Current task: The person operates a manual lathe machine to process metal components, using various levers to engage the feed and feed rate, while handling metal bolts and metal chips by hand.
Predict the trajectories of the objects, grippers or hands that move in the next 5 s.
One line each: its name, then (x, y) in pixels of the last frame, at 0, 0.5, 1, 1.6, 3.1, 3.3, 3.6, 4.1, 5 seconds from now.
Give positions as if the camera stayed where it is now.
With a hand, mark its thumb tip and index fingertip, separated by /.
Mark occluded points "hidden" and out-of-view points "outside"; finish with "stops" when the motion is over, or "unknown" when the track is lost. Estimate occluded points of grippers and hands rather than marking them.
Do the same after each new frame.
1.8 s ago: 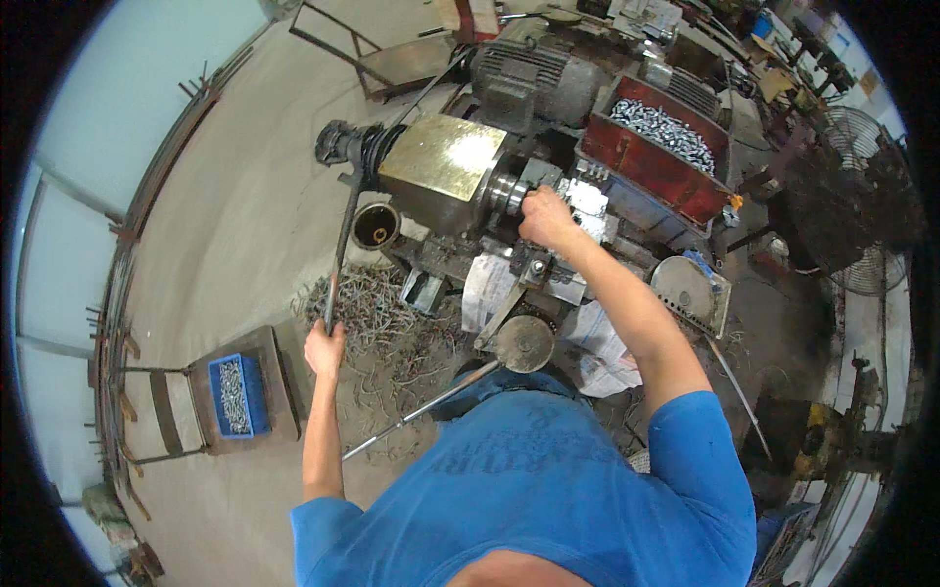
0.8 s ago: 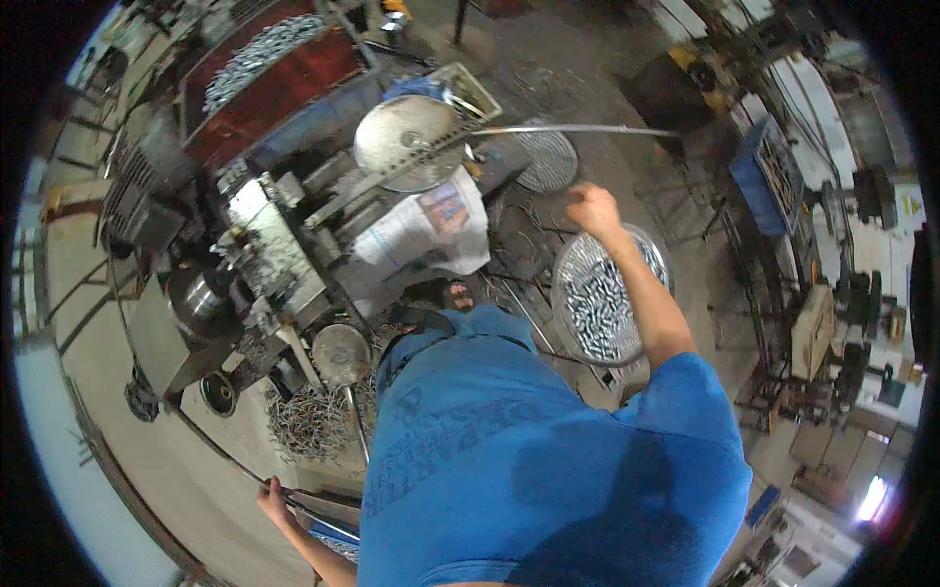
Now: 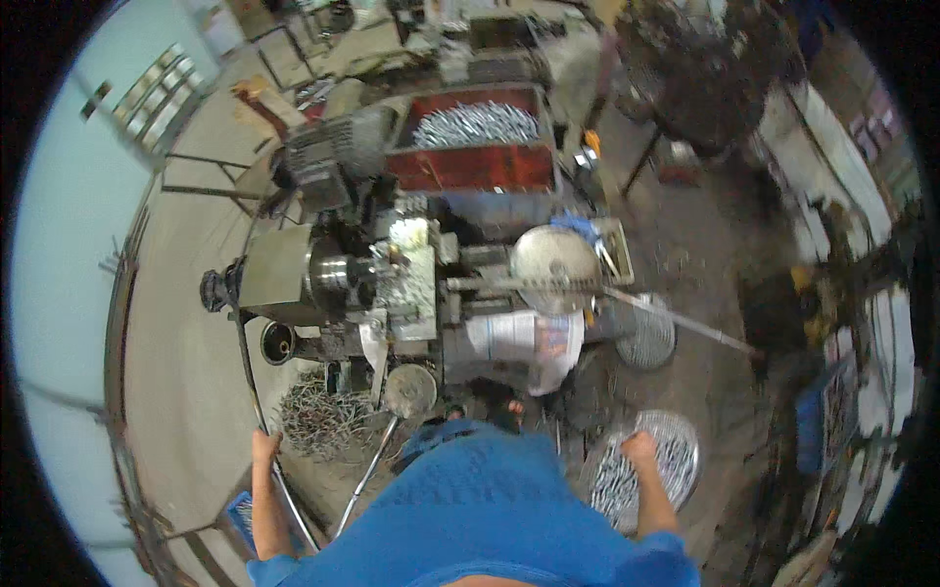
long bent steel chuck lever: (260, 418) (234, 402) stops
steel cross-slide lever with round hub: (367, 473) (367, 473) (367, 473) (367, 473) (367, 473) (367, 473) (367, 473) (384, 451) (383, 451)
steel feed lever with large disc: (683, 321) (683, 321) (683, 321) (683, 321) (683, 321) (683, 321) (689, 325) (635, 365) (685, 336)
small shiny metal bolt: (626, 437) (420, 359) (401, 360) (380, 259) (370, 266) stops
left hand: (277, 433)/(267, 433) (405, 354)/(430, 371) (397, 359)/(402, 364) (257, 393)/(265, 395) (347, 389)/(335, 385) (338, 386)/(337, 377) (334, 403)/(329, 394) (386, 463)/(389, 446) (393, 458)/(394, 446)
right hand: (626, 445)/(631, 444) (440, 388)/(416, 372) (423, 391)/(402, 370) (389, 283)/(388, 275) (463, 309)/(452, 286) (575, 331)/(571, 309) (667, 330)/(670, 303) (642, 389)/(650, 385) (680, 335)/(699, 314)

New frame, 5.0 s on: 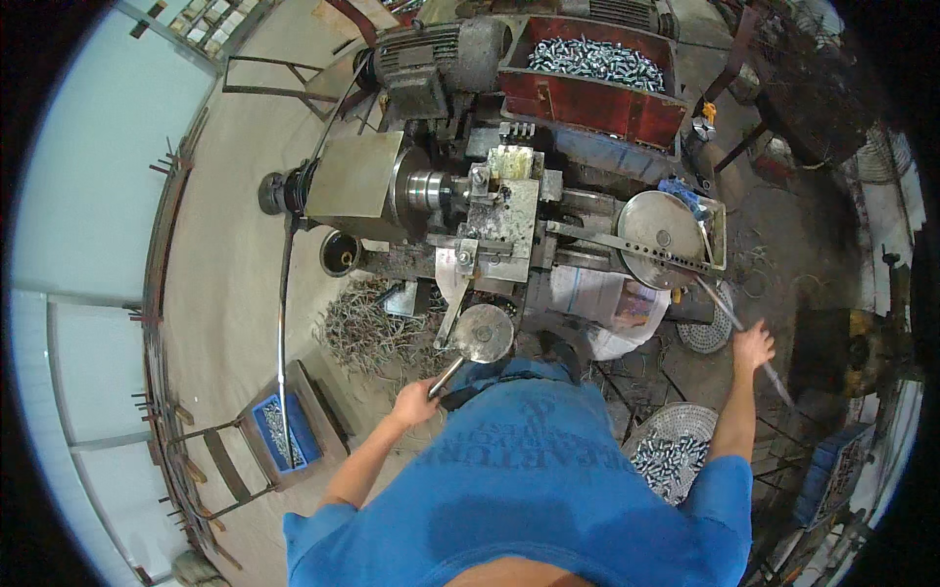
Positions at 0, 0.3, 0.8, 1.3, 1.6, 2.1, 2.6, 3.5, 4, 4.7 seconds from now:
long bent steel chuck lever: (282, 335) (282, 335) (282, 335) (282, 335) (282, 335) (308, 334) (303, 323) (296, 315) (305, 345) (299, 370)
steel cross-slide lever with round hub: (432, 392) (417, 409) stops
left hand: (439, 399)/(442, 386) (405, 350)/(400, 345) (403, 301)/(393, 304) (397, 312)/(388, 310) (270, 312)/(270, 312) (324, 357)/(323, 374) (317, 341)/(314, 352) (307, 349)/(307, 344) (319, 359)/(315, 356) (516, 326)/(522, 352)
right hand: (744, 335)/(765, 320) (704, 347)/(731, 325) (644, 422)/(655, 411) (565, 253)/(567, 220) (457, 208)/(460, 197) (455, 210)/(460, 201) (550, 173)/(537, 130) (663, 428)/(663, 430) (676, 434)/(683, 432) (544, 369)/(524, 344)

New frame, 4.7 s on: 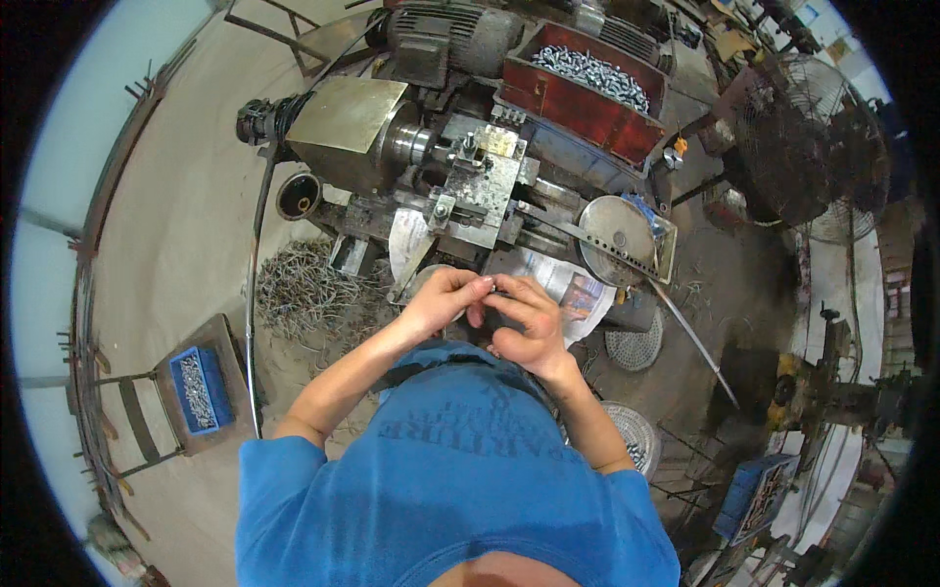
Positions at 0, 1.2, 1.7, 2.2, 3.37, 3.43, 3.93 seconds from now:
long bent steel chuck lever: (251, 286) (259, 274) (215, 264) (227, 258) stops
steel cross-slide lever with round hub: (354, 366) (354, 366) (354, 366) (354, 366) (374, 346) stops
steel feed lever with large disc: (696, 340) (696, 340) (696, 340) (696, 340) (618, 361) (610, 359) (646, 360)
small shiny metal bolt: (491, 285) (449, 150) stops
left hand: (488, 279)/(485, 310) (273, 312)/(264, 311) (206, 295)/(206, 292) (336, 270)/(327, 260) (368, 359)/(373, 346) stops
right hand: (507, 328)/(493, 298) (451, 174)/(449, 164) (453, 170)/(450, 162) (502, 227)/(496, 201) (598, 387)/(605, 391) (592, 387)/(598, 391) (641, 374)/(651, 378)

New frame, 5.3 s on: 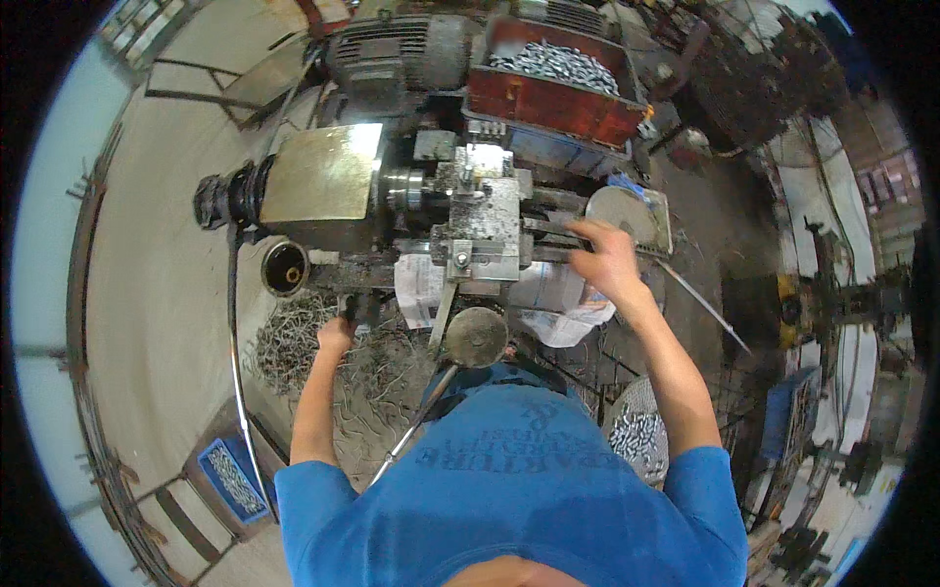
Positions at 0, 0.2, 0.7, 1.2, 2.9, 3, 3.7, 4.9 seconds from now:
long bent steel chuck lever: (233, 352) (233, 352) (271, 353) (261, 331) (266, 365) (266, 365) (264, 394) (264, 394)
small shiny metal bolt: hidden hidden hidden hidden hidden hidden (571, 326) (440, 187)
left hand: (353, 322)/(342, 322) (279, 319)/(272, 310) (295, 388)/(286, 403) (280, 357)/(279, 365) (279, 375)/(273, 370) (279, 375)/(273, 370) (487, 327)/(471, 315) (291, 358)/(291, 338)
right hand: (578, 259)/(574, 232) (461, 216)/(456, 199) (436, 215)/(441, 207) (572, 199)/(565, 156) (636, 422)/(643, 415) (635, 423)/(643, 415) (573, 362)/(564, 331) (460, 215)/(452, 204)

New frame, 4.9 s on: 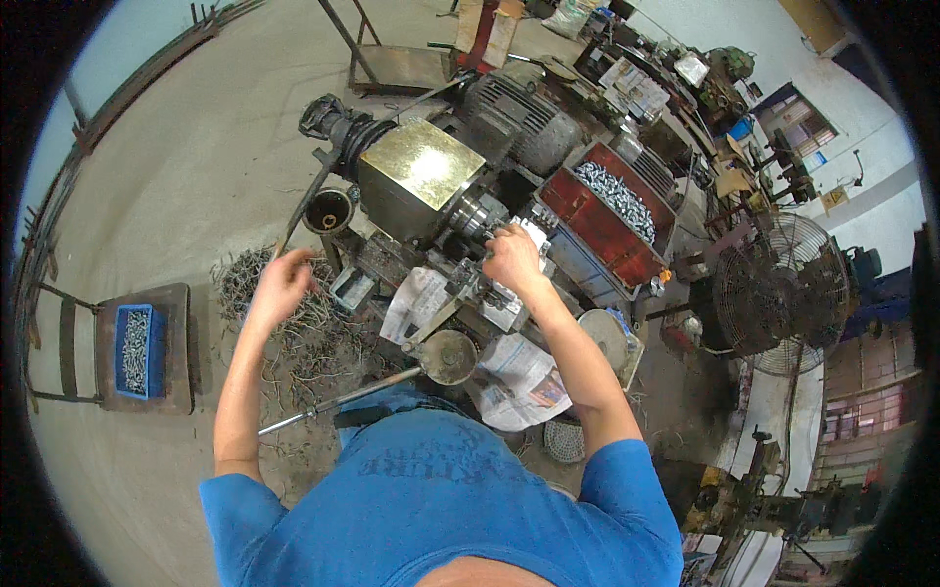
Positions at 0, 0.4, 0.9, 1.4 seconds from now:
long bent steel chuck lever: (280, 247) (261, 285) (230, 246) (230, 232)
left hand: (304, 269)/(314, 256) (254, 310)/(247, 301) (209, 269)/(208, 267) (277, 256)/(271, 242)
right hand: (492, 261)/(491, 250) (484, 254)/(482, 238) (483, 253)/(483, 243) (512, 306)/(513, 278)

